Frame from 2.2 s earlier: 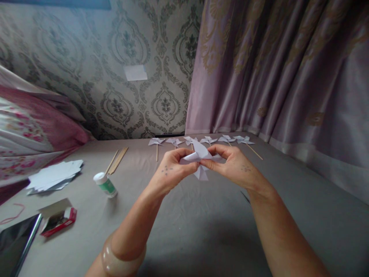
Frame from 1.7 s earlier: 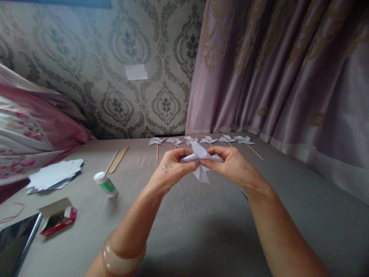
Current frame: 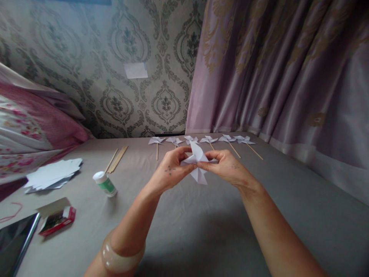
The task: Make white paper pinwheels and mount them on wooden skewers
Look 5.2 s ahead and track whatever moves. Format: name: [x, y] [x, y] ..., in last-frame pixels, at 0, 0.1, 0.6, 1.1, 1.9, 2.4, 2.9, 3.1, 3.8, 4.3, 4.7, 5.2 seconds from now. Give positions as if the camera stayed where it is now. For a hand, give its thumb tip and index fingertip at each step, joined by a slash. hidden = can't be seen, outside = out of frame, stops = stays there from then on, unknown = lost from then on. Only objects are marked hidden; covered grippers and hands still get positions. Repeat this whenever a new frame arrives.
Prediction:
white paper pinwheel: [198, 161] [197, 161] [197, 162] [195, 160] [196, 148] [186, 147] [205, 184] [205, 184] [208, 198] [206, 184] [192, 165] [199, 170]
right hand: [196, 164]/[195, 163] [196, 164]/[195, 163] [197, 166]/[195, 165] [195, 162]/[193, 161] [208, 143]/[206, 143] [211, 144]/[209, 143] [202, 144]/[203, 153] [207, 146]/[210, 152] [238, 143]/[235, 151] [238, 143]/[235, 150] [220, 141]/[217, 148] [206, 149]/[206, 154]

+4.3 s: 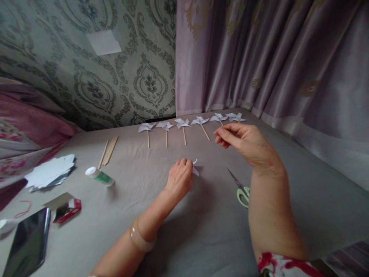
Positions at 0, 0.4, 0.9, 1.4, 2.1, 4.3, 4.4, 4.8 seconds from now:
white paper pinwheel: [193, 168] [177, 153] [183, 158] [181, 155] [179, 152] [183, 155] [182, 156] [179, 171]
wooden skewer: [103, 154] [103, 154] [103, 154] [103, 154] [103, 154] hidden hidden [75, 108]
left hand: [188, 172]/[193, 171] [176, 150]/[174, 148] [182, 153]/[180, 151] [177, 151]/[177, 149] [177, 148]/[174, 148] unknown
right hand: [215, 131]/[215, 136] [202, 128]/[201, 134] [188, 138]/[190, 141] [190, 134]/[190, 132] [178, 150]/[179, 149] [185, 157]/[181, 155] [185, 157]/[181, 156] [183, 176]/[179, 174]

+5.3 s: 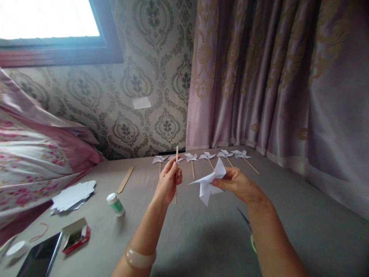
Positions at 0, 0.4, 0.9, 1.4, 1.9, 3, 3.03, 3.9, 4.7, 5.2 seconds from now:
white paper pinwheel: [210, 181] [219, 168] [222, 171] [227, 177] [231, 178] [229, 176] [229, 176] [221, 171] stops
wooden skewer: [176, 174] [192, 169] [205, 173] [213, 176] [216, 177] [217, 177] [217, 177] [209, 172] [214, 174] [213, 174]
left hand: [181, 162]/[180, 158] [195, 167]/[196, 163] [208, 174]/[210, 169] [213, 178]/[215, 176] [215, 180]/[217, 177] [215, 180]/[217, 176] [215, 180]/[217, 176] [209, 176]/[211, 173] [211, 180]/[213, 173] [210, 179]/[212, 172]
right hand: [210, 183]/[209, 180] [219, 167]/[218, 166] [220, 170]/[219, 172] [222, 168]/[224, 177] [226, 169]/[228, 178] [227, 169]/[228, 177] [227, 169]/[228, 177] [217, 171]/[221, 171] [220, 168]/[222, 174] [219, 168]/[223, 175]

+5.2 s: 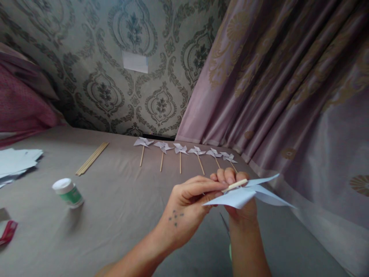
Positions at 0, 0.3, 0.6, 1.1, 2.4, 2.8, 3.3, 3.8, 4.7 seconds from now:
white paper pinwheel: [246, 193] [244, 192] [224, 174] [199, 166] [201, 167] [197, 167] [192, 163] [183, 148] [190, 153]
wooden skewer: [229, 188] [227, 188] [209, 181] [188, 183] [185, 197] [183, 196] [182, 192] [177, 174] [181, 178]
left hand: [226, 197]/[235, 188] [225, 194]/[233, 188] [213, 184]/[216, 184] [197, 181]/[192, 184] [188, 206]/[189, 199] [184, 212]/[186, 203] [182, 212]/[182, 206] [180, 191]/[182, 186] [184, 194]/[185, 192]
right hand: [240, 183]/[240, 192] [239, 185]/[239, 189] [223, 175]/[222, 170] [200, 168]/[197, 165] [199, 169]/[199, 167] [194, 167]/[196, 167] [192, 162]/[192, 161] [199, 171]/[202, 154] [195, 187]/[186, 183]

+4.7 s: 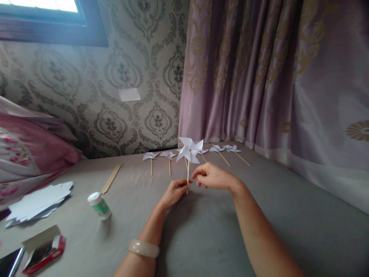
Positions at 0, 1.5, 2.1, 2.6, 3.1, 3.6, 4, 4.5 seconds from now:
white paper pinwheel: [190, 150] [196, 152] [197, 152] [197, 152] [198, 153] [193, 151] [165, 148] [167, 150]
wooden skewer: [188, 174] [191, 175] [191, 176] [192, 176] [192, 176] [190, 174] [178, 169] [178, 166]
left hand: [193, 186]/[195, 186] [193, 188]/[195, 186] [193, 188]/[195, 186] [194, 188]/[196, 186] [193, 189]/[196, 187] [194, 188]/[195, 185] [189, 178]/[189, 177] [192, 180]/[192, 178]
right hand: [200, 176]/[192, 176] [218, 174]/[208, 169] [211, 177]/[204, 175] [211, 169]/[203, 166] [212, 166]/[206, 164] [214, 179]/[208, 181] [190, 182]/[191, 184] [187, 183]/[188, 185]

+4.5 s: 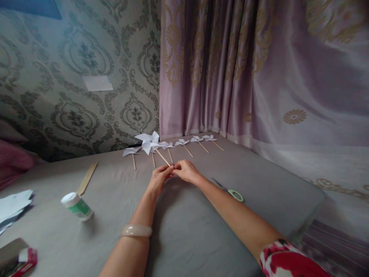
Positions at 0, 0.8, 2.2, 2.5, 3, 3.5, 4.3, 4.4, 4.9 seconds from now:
white paper pinwheel: [150, 142] [217, 142] [215, 150] [215, 150] [215, 149] [218, 143] [229, 148] stops
wooden skewer: [163, 157] [225, 155] [224, 159] [224, 159] [224, 159] [227, 153] [240, 157] stops
left hand: [176, 167]/[176, 167] [186, 175]/[185, 176] stops
right hand: [172, 171]/[173, 173] [233, 166]/[232, 167] [233, 168]/[232, 169] [231, 167]/[232, 169] [232, 166]/[232, 168] [236, 163]/[235, 165] [250, 164]/[250, 166] stops

